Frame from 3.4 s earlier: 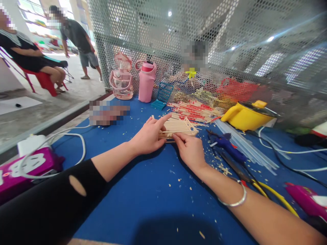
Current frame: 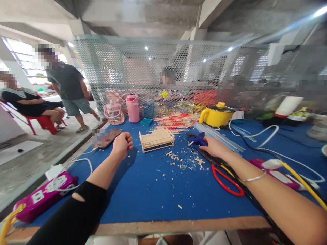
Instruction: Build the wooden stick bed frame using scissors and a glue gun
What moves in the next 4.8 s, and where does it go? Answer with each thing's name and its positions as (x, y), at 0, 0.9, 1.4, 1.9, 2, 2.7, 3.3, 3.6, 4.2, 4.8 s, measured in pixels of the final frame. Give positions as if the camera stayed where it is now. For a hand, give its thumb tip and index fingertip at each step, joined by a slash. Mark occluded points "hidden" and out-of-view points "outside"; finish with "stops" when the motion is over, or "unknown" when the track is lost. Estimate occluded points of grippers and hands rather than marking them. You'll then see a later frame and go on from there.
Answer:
blue hot glue gun: (198, 140) (172, 140) (170, 141) (169, 140) (169, 141) (169, 141) (170, 141) (170, 140) (205, 135) (220, 125)
left hand: (133, 133)/(130, 137) (143, 147)/(137, 145) (144, 147)/(137, 145) (144, 148)/(137, 145) (144, 148)/(138, 145) (144, 148)/(137, 146) (144, 148)/(137, 145) (144, 148)/(137, 146) (129, 134)/(131, 136) (195, 139)/(193, 135)
right hand: (201, 145)/(202, 141) (171, 148)/(171, 150) (169, 148)/(168, 149) (167, 148)/(166, 146) (167, 149)/(166, 146) (167, 149)/(166, 147) (168, 148)/(167, 146) (169, 148)/(168, 145) (211, 139)/(209, 130) (220, 130)/(224, 123)

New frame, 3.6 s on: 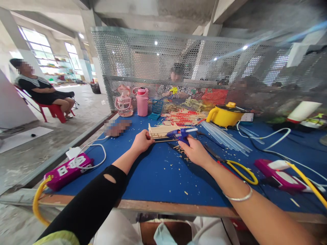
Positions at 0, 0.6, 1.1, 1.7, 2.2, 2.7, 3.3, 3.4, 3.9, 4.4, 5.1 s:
blue hot glue gun: (180, 134) (214, 133) (230, 125) (248, 128) (211, 133) (214, 136) stops
short wooden stick piece: hidden hidden hidden hidden hidden (180, 149) (167, 139) (166, 139) (164, 136) stops
left hand: (154, 141)/(148, 138) (142, 125)/(144, 127) (204, 136)/(202, 133) (211, 132)/(206, 132) (189, 136)/(188, 144) (182, 145)/(178, 160) (164, 137)/(161, 146) (156, 133)/(153, 133) (154, 140)/(153, 120) (157, 142)/(155, 121) (157, 142)/(155, 122)
right hand: (179, 141)/(178, 139) (220, 137)/(219, 128) (230, 129)/(235, 123) (251, 131)/(256, 124) (219, 137)/(213, 127) (182, 148)/(178, 150) (169, 142)/(168, 144) (167, 139)/(167, 141) (166, 134)/(165, 135) (168, 136)/(166, 137) (167, 137)/(165, 137)

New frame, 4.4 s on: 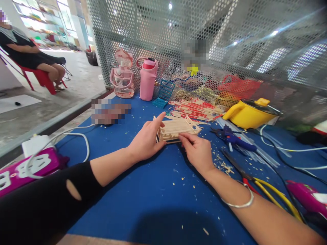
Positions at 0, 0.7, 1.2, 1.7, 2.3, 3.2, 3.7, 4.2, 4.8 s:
wooden stick bed frame: (176, 129) (177, 129) (181, 132) (239, 121) (222, 131) (223, 136) (223, 137) (220, 138) (217, 137)
left hand: (164, 141)/(166, 112) (164, 142)/(167, 113) (168, 136)/(162, 118) (227, 148)/(212, 131) (210, 135)/(196, 127) (228, 154)/(209, 121) (225, 153)/(210, 120) (229, 157)/(207, 125) (222, 153)/(199, 120)
right hand: (181, 136)/(177, 135) (179, 137)/(176, 136) (217, 115)/(218, 121) (277, 122)/(247, 124) (259, 128)/(240, 128) (247, 141)/(236, 132) (243, 141)/(232, 132) (243, 139)/(229, 132) (237, 142)/(228, 134)

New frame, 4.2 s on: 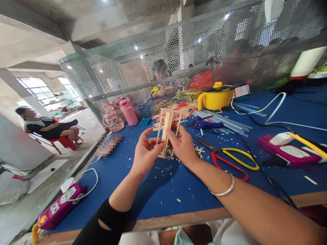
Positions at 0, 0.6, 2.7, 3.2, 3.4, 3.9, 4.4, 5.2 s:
wooden stick bed frame: (168, 133) (167, 133) (165, 130) (166, 123) (165, 124) (155, 132) (155, 133) (155, 129)
left hand: (164, 143)/(154, 129) (164, 142)/(151, 128) (153, 140)/(155, 137) (139, 133)/(146, 130) (148, 136)/(147, 133) (150, 142)/(134, 122) (144, 138)/(129, 124) (138, 135)/(145, 136)
right hand: (167, 129)/(167, 127) (166, 132)/(166, 129) (176, 124)/(171, 125) (168, 127)/(170, 129) (168, 126)/(169, 131) (161, 133)/(162, 140) (163, 131)/(163, 138) (160, 133)/(159, 135)

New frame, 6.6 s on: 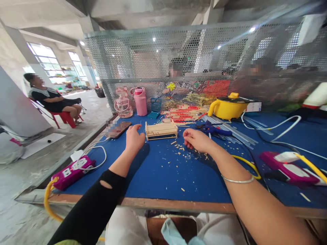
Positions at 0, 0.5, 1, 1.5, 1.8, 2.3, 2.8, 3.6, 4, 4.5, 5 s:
short wooden stick piece: (173, 143) (173, 143) (173, 143) (174, 142) (173, 143) (161, 133) stops
left hand: (142, 134)/(142, 126) (133, 118)/(130, 115) (154, 143)/(156, 143) (168, 147)/(173, 147) (172, 144)/(173, 143) (152, 135)/(155, 118) (157, 136)/(159, 119) (157, 134)/(158, 118) (157, 133)/(159, 119) (157, 135)/(158, 118) (151, 131)/(152, 115)
right hand: (184, 139)/(182, 140) (181, 136)/(186, 137) (184, 150)/(182, 150) (181, 142)/(178, 143) (175, 143)/(173, 145) (168, 135)/(165, 135) (163, 131)/(162, 133) stops

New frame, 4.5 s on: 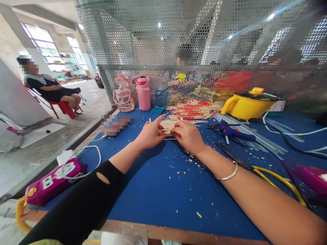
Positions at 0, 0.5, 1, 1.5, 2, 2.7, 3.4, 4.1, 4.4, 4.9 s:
blue hot glue gun: (230, 131) (230, 131) (230, 131) (230, 131) (226, 132) (212, 116) (198, 126) stops
short wooden stick piece: (168, 133) (167, 133) (172, 153) (175, 158) stops
left hand: (164, 136)/(165, 115) (156, 131)/(159, 111) (151, 127)/(151, 122) (152, 131)/(148, 123) (154, 137)/(152, 122) (158, 131)/(154, 120) (160, 133)/(156, 120) stops
right hand: (172, 132)/(171, 134) (171, 132)/(171, 134) (177, 151)/(177, 153) (246, 162)/(245, 163) (229, 135)/(231, 130) (209, 120)/(207, 127) (197, 133)/(196, 131) stops

